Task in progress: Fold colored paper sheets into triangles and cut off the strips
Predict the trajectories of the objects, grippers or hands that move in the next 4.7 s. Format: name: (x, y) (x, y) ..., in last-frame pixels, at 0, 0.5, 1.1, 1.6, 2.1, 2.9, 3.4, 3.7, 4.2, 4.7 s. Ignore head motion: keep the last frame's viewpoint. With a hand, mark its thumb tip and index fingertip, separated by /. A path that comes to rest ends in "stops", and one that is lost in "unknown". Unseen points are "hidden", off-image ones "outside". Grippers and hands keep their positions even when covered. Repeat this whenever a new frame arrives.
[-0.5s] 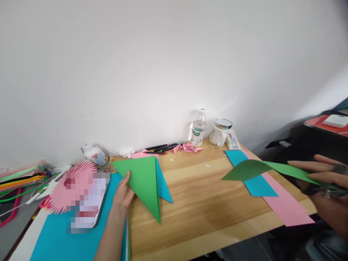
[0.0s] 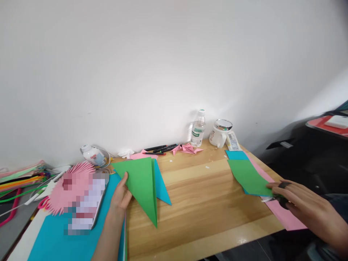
green square paper sheet: (141, 181) (145, 182) (146, 182) (147, 183) (147, 182) (153, 184) (163, 188) (164, 187) (165, 178) (171, 175)
black-handled scissors: (277, 197) (239, 175) (212, 158) (215, 161) stops
blue paper folded into a triangle: (160, 185) (160, 185) (160, 185) (160, 185) (160, 185) (174, 184) (181, 200) stops
left hand: (129, 174)/(132, 168) (132, 175)/(136, 168) (135, 173)/(139, 168) (135, 173)/(138, 168) (135, 174)/(137, 167) (138, 175)/(140, 166) (146, 175)/(149, 168) (145, 173)/(150, 167) (143, 173)/(147, 170) (155, 180)/(152, 165)

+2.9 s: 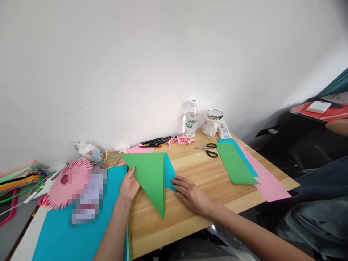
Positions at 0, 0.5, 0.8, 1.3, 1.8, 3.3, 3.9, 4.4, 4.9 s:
green square paper sheet: (150, 174) (159, 177) (160, 176) (161, 168) (166, 164) (173, 174) (167, 172) (182, 167) (179, 179)
blue paper folded into a triangle: (169, 172) (177, 185) stops
left hand: (135, 166)/(136, 159) (142, 167)/(145, 159) (141, 165)/(146, 159) (140, 165)/(144, 162) (151, 169)/(148, 157) (156, 174)/(152, 164) (155, 180)/(157, 172) (172, 198)/(176, 178) (167, 161)/(164, 158)
right hand: (176, 192)/(169, 186) (175, 176)/(174, 180) (171, 165)/(175, 172) (168, 162)/(166, 159) (175, 158)/(171, 154) (188, 166)/(183, 167) (188, 160)/(187, 160) (182, 160)/(179, 155) (177, 169)/(175, 169)

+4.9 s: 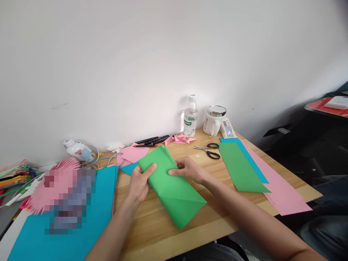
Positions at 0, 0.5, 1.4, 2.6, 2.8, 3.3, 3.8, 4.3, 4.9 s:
green square paper sheet: (171, 186) (169, 194) (179, 201) (165, 183) (160, 170) (159, 167) stops
left hand: (158, 164)/(156, 160) (159, 169)/(156, 166) (155, 166)/(158, 161) (144, 165)/(141, 165) (134, 160)/(131, 160) (131, 159)/(127, 159) stops
right hand: (169, 174)/(168, 173) (167, 176)/(169, 174) (170, 163)/(175, 169) (178, 180)/(177, 176) (181, 161)/(184, 160) (180, 153)/(185, 156) (183, 149)/(185, 153) (183, 150)/(185, 153) (184, 148)/(184, 147)

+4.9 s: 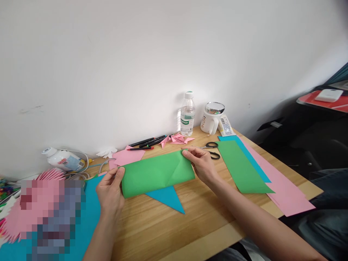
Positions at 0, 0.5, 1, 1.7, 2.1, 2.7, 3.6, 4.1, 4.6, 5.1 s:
green square paper sheet: (158, 173) (158, 174) (160, 174) (159, 175) (160, 175) (159, 174) (154, 172) (165, 192) (165, 193) (166, 189)
left hand: (124, 169)/(119, 168) (125, 169)/(119, 168) (127, 171)/(122, 169) (126, 172)/(123, 170) (126, 172)/(123, 170) (127, 172)/(122, 170) (121, 181)/(123, 184) (131, 224)/(143, 219) (146, 226)/(143, 226) (154, 202)/(158, 199)
right hand: (184, 153)/(183, 151) (184, 153)/(184, 152) (184, 152)/(186, 153) (182, 154)/(185, 154) (182, 154)/(186, 153) (183, 153)/(186, 152) (186, 165)/(188, 165) (208, 197)/(200, 201) (201, 196)/(191, 198) (181, 193)/(179, 193)

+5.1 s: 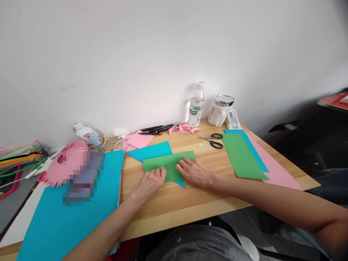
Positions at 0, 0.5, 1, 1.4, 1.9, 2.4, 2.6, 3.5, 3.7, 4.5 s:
green square paper sheet: (170, 166) (170, 170) (169, 167) (170, 168) (172, 167) (172, 167) (171, 167) (189, 157) (199, 143) (200, 140)
blue paper folded into a triangle: (156, 152) (156, 152) (156, 152) (156, 152) (156, 152) (156, 152) (156, 152) (155, 156) (155, 146) (181, 141)
left hand: (159, 174)/(162, 173) (163, 172)/(171, 163) (161, 170)/(169, 160) (161, 170)/(168, 160) (158, 170)/(168, 162) (159, 169)/(156, 161) (159, 168)/(151, 162) (141, 158)/(140, 147) (132, 152)/(127, 153) (161, 161)/(165, 162)
right hand: (182, 170)/(180, 171) (175, 177)/(167, 166) (172, 180)/(166, 159) (169, 167)/(165, 158) (192, 159)/(183, 151) (195, 159)/(185, 154) (196, 160)/(187, 157) (210, 154)/(208, 153) (217, 146)/(214, 145) (198, 132)/(177, 131)

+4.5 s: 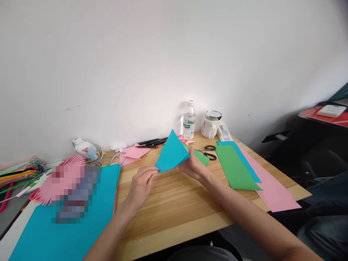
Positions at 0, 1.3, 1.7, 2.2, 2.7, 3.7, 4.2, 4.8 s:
blue paper folded into a triangle: (172, 154) (163, 154) (170, 163) (171, 163) (169, 168) (165, 182) stops
left hand: (157, 174)/(161, 175) (134, 164)/(135, 162) (118, 170)/(110, 159) (111, 170)/(106, 161) (110, 171)/(111, 164) (135, 168)/(136, 163) (152, 176)/(155, 170) (114, 203)/(108, 208)
right hand: (190, 145)/(171, 144) (179, 160)/(176, 153) (179, 159)/(176, 153) (179, 159)/(176, 153) (176, 163)/(171, 156) (188, 156)/(191, 152) (186, 158)/(185, 152) (181, 153)/(177, 152)

